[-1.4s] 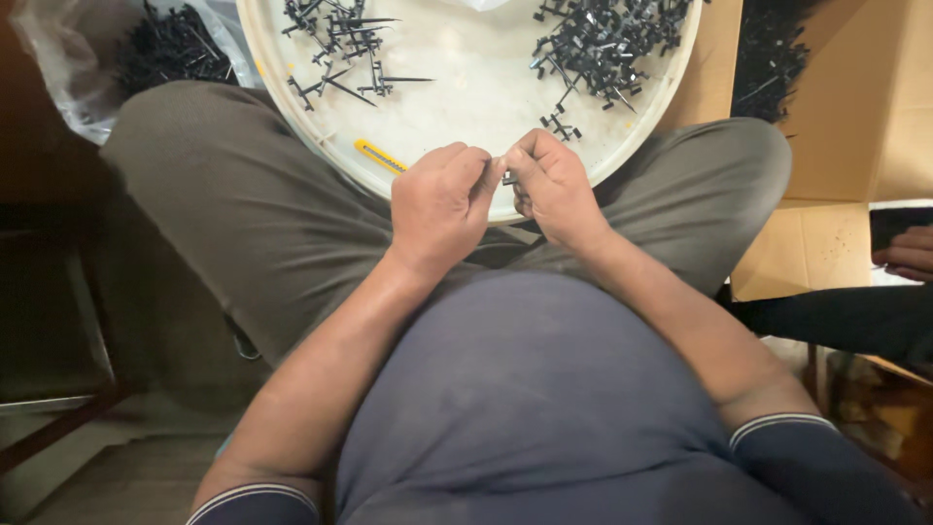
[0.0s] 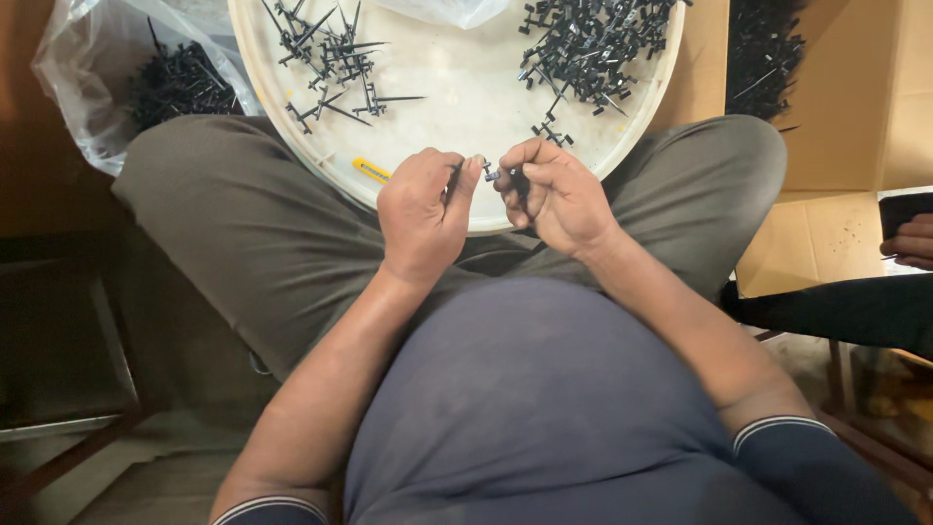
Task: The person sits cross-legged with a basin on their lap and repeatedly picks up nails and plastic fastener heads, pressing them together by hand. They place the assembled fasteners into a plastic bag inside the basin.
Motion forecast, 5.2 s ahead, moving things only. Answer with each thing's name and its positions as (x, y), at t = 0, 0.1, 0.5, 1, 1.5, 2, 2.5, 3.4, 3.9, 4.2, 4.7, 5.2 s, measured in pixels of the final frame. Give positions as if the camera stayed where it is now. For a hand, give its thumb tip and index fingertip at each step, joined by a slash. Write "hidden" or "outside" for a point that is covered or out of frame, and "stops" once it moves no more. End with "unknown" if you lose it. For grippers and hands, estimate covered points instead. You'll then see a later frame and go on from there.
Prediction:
black plastic spiked sprue with fastener heads: (485, 169) (485, 173) (456, 178) (443, 162) hidden hidden hidden hidden hidden hidden hidden hidden
black plastic spiked sprue with fastener heads: (551, 124) (551, 124) (551, 124) (551, 124) (554, 135) (497, 195) (499, 182) (468, 176) (475, 162) (488, 153) (506, 175) (499, 182)
left hand: (480, 160)/(465, 170) (483, 162)/(466, 170) (461, 152)/(449, 180) (436, 136)/(450, 151) (478, 161)/(479, 161) (504, 179)/(490, 182) (495, 165)/(493, 166) (468, 143)/(457, 177) (469, 143)/(474, 156) (482, 161)/(484, 155) (497, 183)/(497, 172) (496, 177)/(493, 171)
right hand: (533, 157)/(514, 165) (528, 152)/(509, 172) (487, 191)/(498, 189) (608, 140)/(596, 145) (559, 146)/(569, 139) (504, 165)/(507, 151) (506, 170)/(514, 163) (505, 185)/(515, 181) (537, 158)/(521, 165) (536, 139)/(519, 153) (511, 161)/(511, 165) (525, 146)/(525, 172)

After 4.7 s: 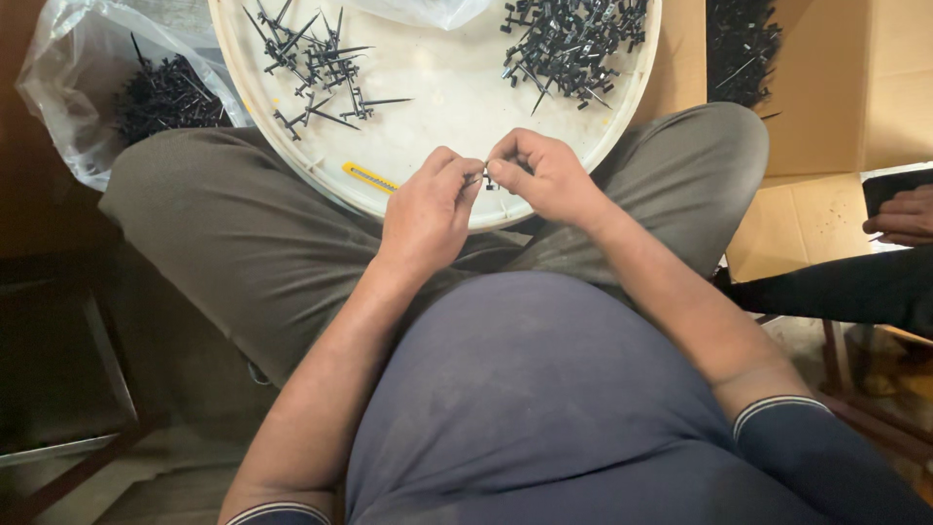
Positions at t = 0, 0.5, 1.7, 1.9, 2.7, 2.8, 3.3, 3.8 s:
black plastic spiked sprue with fastener heads: (485, 175) (478, 182) (426, 168) (431, 172) (429, 165) hidden hidden hidden
black plastic spiked sprue with fastener heads: (547, 86) (547, 86) (547, 86) (548, 87) (554, 89) (555, 90) (513, 94) (461, 145)
black plastic spiked sprue with fastener heads: hidden hidden hidden hidden hidden hidden (544, 81) (521, 108)
left hand: (478, 184)/(478, 173) (476, 178)/(473, 172) (402, 138)/(418, 143) (432, 137)/(435, 144) (439, 143)/(452, 134) (444, 144)/(454, 138) (447, 143)/(456, 139) (478, 173)/(466, 143)
right hand: (492, 162)/(493, 166) (506, 147)/(508, 172) (557, 143)/(545, 142) (549, 94)/(548, 110) (556, 107)/(566, 103) (557, 107)/(566, 104) (534, 130)/(543, 134) (500, 157)/(519, 163)

